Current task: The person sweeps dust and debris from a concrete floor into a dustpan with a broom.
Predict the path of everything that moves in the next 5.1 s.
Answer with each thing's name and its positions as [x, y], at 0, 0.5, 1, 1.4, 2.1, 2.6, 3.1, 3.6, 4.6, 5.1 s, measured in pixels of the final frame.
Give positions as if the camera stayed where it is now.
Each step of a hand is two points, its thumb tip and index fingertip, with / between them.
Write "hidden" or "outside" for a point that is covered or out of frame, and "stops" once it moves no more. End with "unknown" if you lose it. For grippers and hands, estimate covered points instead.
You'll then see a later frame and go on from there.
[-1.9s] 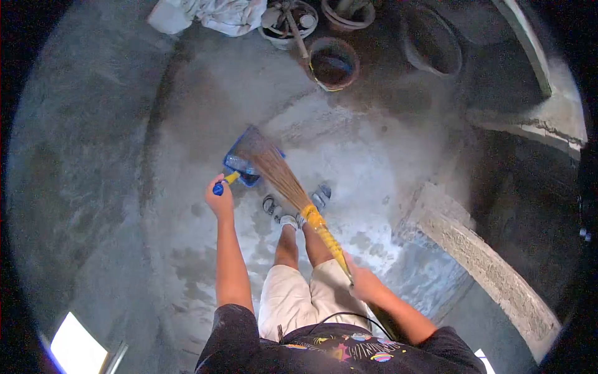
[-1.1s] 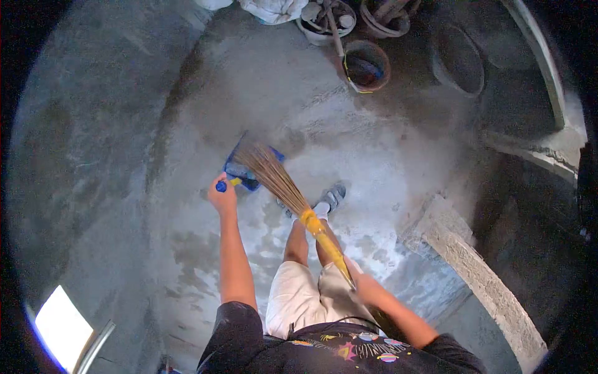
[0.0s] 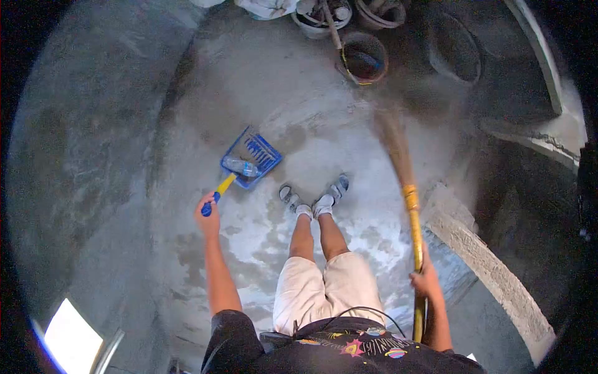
straw broom with yellow handle: [411, 198] [413, 188] [365, 240] [401, 223] [284, 289] [208, 283] [208, 264] [180, 287] [164, 290] [167, 247]
blue dustpan with yellow and blue handle: [250, 159] [292, 158] [256, 180] [242, 220] [210, 248] [157, 246] [147, 245] [143, 244] [139, 256] [133, 259]
clear plastic bottle: [240, 166] [281, 165] [243, 186] [232, 227] [203, 253] [154, 245] [145, 250] [141, 247] [137, 259] [132, 256]
left hand: [214, 203]/[214, 200] [262, 191]/[263, 187] [219, 213]/[219, 209] [212, 245]/[211, 242] [179, 269]/[178, 268] [154, 261]/[152, 259] [143, 265]/[141, 264] [140, 261]/[139, 259] [133, 275]/[132, 273] [129, 278]/[127, 277]
right hand: [413, 274]/[425, 244] [410, 239]/[419, 216] [375, 310]/[385, 282] [386, 260]/[396, 245] [300, 340]/[305, 319] [233, 325]/[229, 306] [221, 315]/[225, 297] [198, 338]/[196, 318] [189, 336]/[182, 316] [185, 282]/[182, 265]

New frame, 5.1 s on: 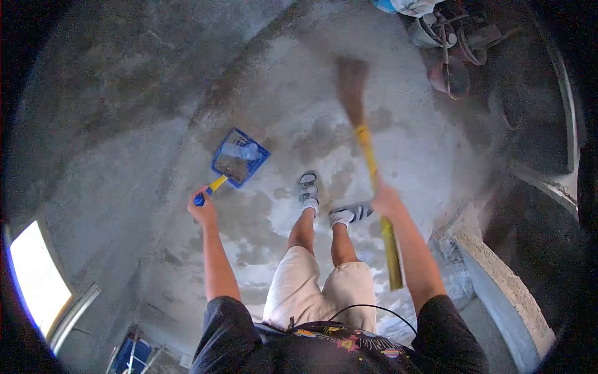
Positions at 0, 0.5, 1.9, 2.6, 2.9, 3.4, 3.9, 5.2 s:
straw broom with yellow handle: [365, 144] [283, 251] [184, 252] [193, 299] outside outside outside outside
blue dustpan with yellow and blue handle: [239, 158] [211, 189] [137, 227] [151, 238] [155, 279] outside outside outside
clear plastic bottle: [240, 151] [201, 195] [142, 231] [155, 242] [160, 280] outside outside outside
left hand: [205, 193]/[204, 190] [180, 223]/[179, 220] [129, 249]/[128, 247] [134, 261]/[134, 263] [125, 307]/[128, 305] outside outside outside
right hand: [378, 202]/[383, 174] [316, 325]/[315, 293] [197, 307]/[198, 287] [214, 352]/[212, 334] outside outside outside outside

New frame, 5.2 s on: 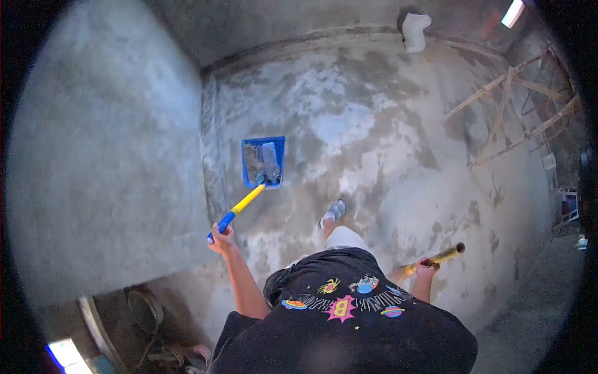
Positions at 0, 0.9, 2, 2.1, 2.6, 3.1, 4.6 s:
straw broom with yellow handle: [422, 265] [463, 83] [478, 24] [479, 24] [477, 24] [464, 14] [437, 4]
blue dustpan with yellow and blue handle: [263, 163] [360, 0] outside outside outside outside outside
clear plastic bottle: [271, 162] [353, 24] [439, 4] [440, 5] [448, 5] [438, 2] outside
white plastic sack: [415, 32] [415, 32] [415, 32] [415, 32] [415, 32] [415, 32] outside
left hand: [214, 223]/[221, 228] outside outside outside outside outside outside
right hand: [442, 260]/[436, 257] [461, 35]/[459, 35] [476, 2]/[476, 3] [476, 2]/[476, 3] [477, 6]/[477, 8] outside/[465, 0] outside

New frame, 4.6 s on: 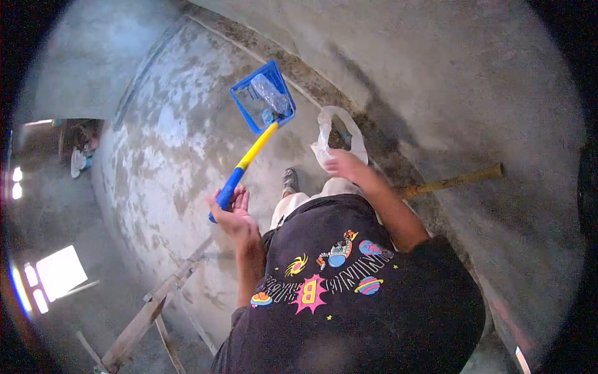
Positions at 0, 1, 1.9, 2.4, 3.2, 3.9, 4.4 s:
blue dustpan with yellow and blue handle: [263, 98] [284, 103] [285, 106] [290, 105] [287, 90] [279, 93] [301, 87]
clear plastic bottle: [270, 93] [289, 98] [276, 115] [348, 143] stops
white plastic sack: [338, 138] [325, 151] [305, 134] [308, 138] [318, 140] [311, 141] [317, 138]
left hand: [205, 199]/[221, 189] [303, 169]/[299, 172] [281, 130]/[284, 137] [290, 132]/[289, 137] [303, 135]/[301, 142] [298, 143]/[299, 143] [313, 134]/[314, 134]
right hand: [334, 151]/[330, 154] [346, 174]/[341, 169] [305, 151]/[311, 150] [313, 153]/[321, 146] [322, 148]/[329, 130] [316, 167]/[329, 145] [342, 154]/[352, 133]

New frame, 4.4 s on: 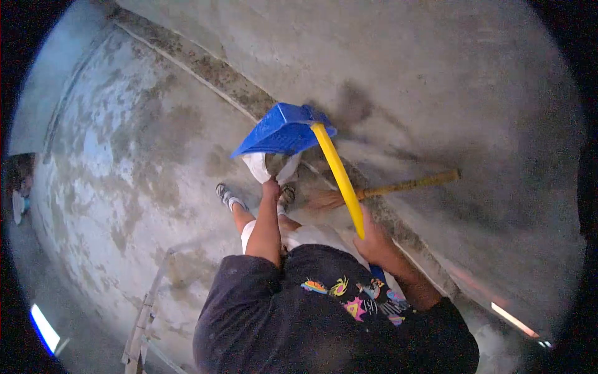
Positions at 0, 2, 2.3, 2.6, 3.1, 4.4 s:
straw broom with yellow handle: [389, 188] [389, 188] [397, 198] [402, 210] [346, 218] [106, 189]
blue dustpan with yellow and blue handle: [283, 132] [287, 267] [218, 352] outside [136, 357] [62, 330]
white plastic sack: [269, 165] [301, 171] stops
left hand: [280, 177]/[280, 174] [250, 335]/[246, 327] [185, 371]/[186, 364] outside outside [76, 350]/[78, 350]
right hand: [358, 235]/[366, 203] [469, 213]/[470, 208] [453, 205]/[458, 200] [441, 235]/[448, 229] [293, 298]/[301, 290] [67, 262]/[68, 258]

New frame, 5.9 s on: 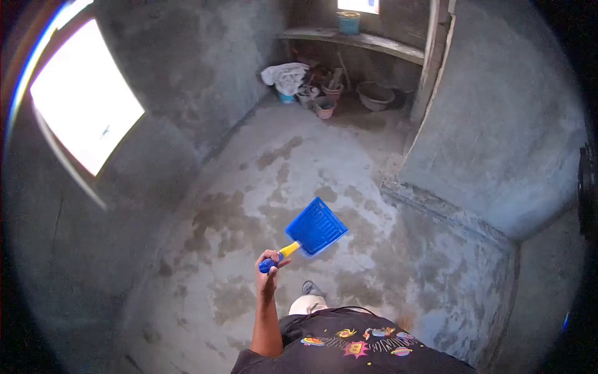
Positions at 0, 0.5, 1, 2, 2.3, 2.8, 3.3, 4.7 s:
straw broom with yellow handle: [406, 321] [374, 236] [385, 156] [379, 89] [389, 106] [406, 101] [393, 94] [401, 98]
blue dustpan with yellow and blue handle: [316, 227] [336, 125] [350, 74] [354, 47] [363, 63] [377, 68] [378, 71] [376, 76]
left hand: [274, 268]/[276, 259] [289, 121]/[295, 127] [310, 70]/[313, 73] [347, 46]/[345, 47] [357, 59]/[354, 61] [373, 64]/[370, 65] [375, 70]/[374, 70] [369, 74]/[367, 74]
right hand: [391, 336]/[391, 336] [376, 251]/[380, 253] [386, 158]/[388, 162] [375, 86]/[378, 88] [386, 102]/[389, 104] [402, 95]/[406, 95] [393, 86]/[396, 88] [398, 91]/[402, 92]

